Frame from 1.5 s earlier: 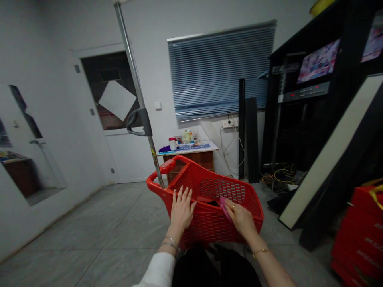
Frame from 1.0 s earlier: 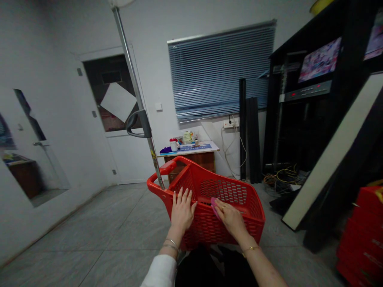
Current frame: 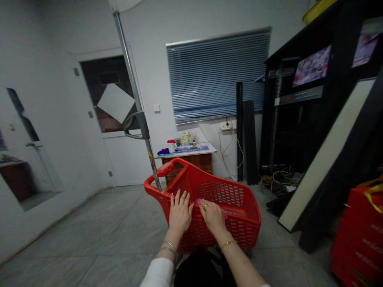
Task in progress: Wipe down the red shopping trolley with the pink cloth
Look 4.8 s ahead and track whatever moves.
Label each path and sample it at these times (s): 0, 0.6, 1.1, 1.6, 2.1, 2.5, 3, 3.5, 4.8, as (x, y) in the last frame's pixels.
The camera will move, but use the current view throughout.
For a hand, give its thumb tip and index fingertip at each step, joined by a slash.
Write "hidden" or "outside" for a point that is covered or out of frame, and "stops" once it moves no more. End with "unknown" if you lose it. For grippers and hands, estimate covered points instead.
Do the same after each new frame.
red shopping trolley: (205, 206) (203, 206) (203, 206) (201, 205) (198, 200) (196, 195) stops
pink cloth: (202, 204) (202, 204) (210, 207) (238, 215) (228, 204) (213, 215) (196, 223) (209, 222) (223, 219)
left hand: (193, 203)/(191, 193) (192, 203)/(189, 194) (192, 203)/(191, 194) (190, 202)/(188, 192) (212, 216)/(207, 204) (197, 214)/(197, 204) (188, 217)/(189, 208) (188, 218)/(188, 208) (197, 222)/(198, 211)
right hand: (202, 205)/(198, 201) (202, 207)/(198, 202) (213, 211)/(208, 204) (241, 219)/(234, 210) (229, 209)/(225, 204) (213, 215)/(212, 217) (195, 229)/(194, 218) (210, 223)/(205, 216) (208, 221)/(203, 213)

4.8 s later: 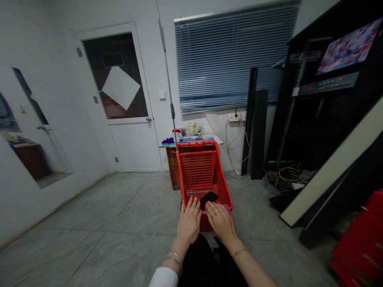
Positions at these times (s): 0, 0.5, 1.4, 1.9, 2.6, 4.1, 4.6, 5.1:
pink cloth: (227, 210) (230, 209) (225, 208) (226, 208) (238, 212) (234, 210) (231, 211) (230, 211)
right hand: (211, 211)/(206, 204) (215, 211)/(209, 204) (208, 208)/(204, 202) (210, 207)/(206, 202) (218, 204)/(215, 200) (216, 205)/(212, 200) (213, 206)/(209, 201) (212, 205)/(209, 201)

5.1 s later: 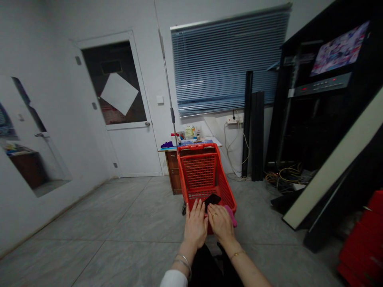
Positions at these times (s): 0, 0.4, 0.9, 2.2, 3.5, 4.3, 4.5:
pink cloth: (231, 216) (240, 217) (237, 215) (234, 212) (230, 214) (231, 214) (231, 210)
right hand: (213, 211)/(209, 206) (219, 209)/(215, 205) (217, 209)/(213, 206) (221, 208)/(217, 204) (211, 209)/(207, 205) (212, 208)/(209, 206) (215, 208)/(211, 204)

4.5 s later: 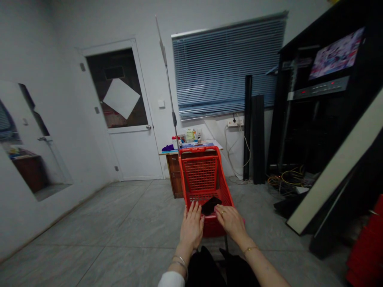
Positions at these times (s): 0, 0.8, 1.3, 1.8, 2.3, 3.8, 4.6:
red shopping trolley: (205, 188) (204, 188) (204, 188) (203, 188) (203, 187) (203, 192) (217, 196)
pink cloth: (233, 214) (228, 218) (229, 217) (230, 217) (229, 216) (205, 200) (192, 210)
left hand: (203, 217)/(202, 206) (204, 217)/(204, 206) (202, 216)/(202, 205) (203, 216)/(203, 205) (203, 216)/(203, 204) (173, 212)/(176, 202) (179, 215)/(183, 207)
right hand: (217, 212)/(213, 208) (208, 213)/(204, 209) (209, 212)/(206, 209) (210, 211)/(207, 209) (209, 211)/(206, 208) (204, 194)/(203, 191) (190, 209)/(190, 206)

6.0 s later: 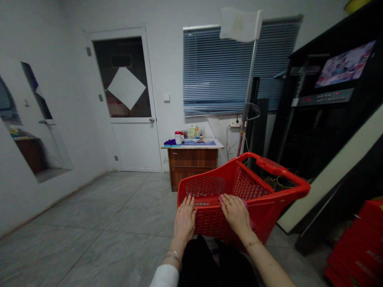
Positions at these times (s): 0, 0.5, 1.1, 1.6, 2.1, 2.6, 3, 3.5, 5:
pink cloth: (244, 209) (218, 200) (224, 198) (220, 198) (215, 198) (214, 198) (201, 201) (201, 201) (238, 212)
right hand: (222, 203)/(219, 196) (218, 205)/(214, 196) (223, 202)/(220, 193) (220, 202)/(217, 194) (215, 202)/(212, 194) (215, 203)/(211, 195) (201, 205)/(198, 198) (200, 205)/(197, 198) (216, 199)/(213, 193)

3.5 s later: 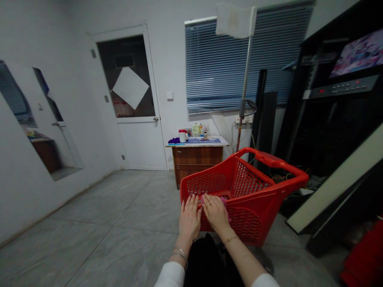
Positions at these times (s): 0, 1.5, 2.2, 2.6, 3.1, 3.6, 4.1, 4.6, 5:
pink cloth: (205, 199) (244, 211) (232, 206) (239, 211) (255, 209) (258, 208) (231, 191) (223, 192) (224, 199)
right hand: (204, 204)/(201, 196) (221, 198)/(217, 192) (212, 201)/(208, 194) (217, 199)/(213, 193) (232, 193)/(230, 188) (233, 193)/(230, 188) (230, 193)/(227, 189) (224, 197)/(220, 190) (205, 200)/(203, 194)

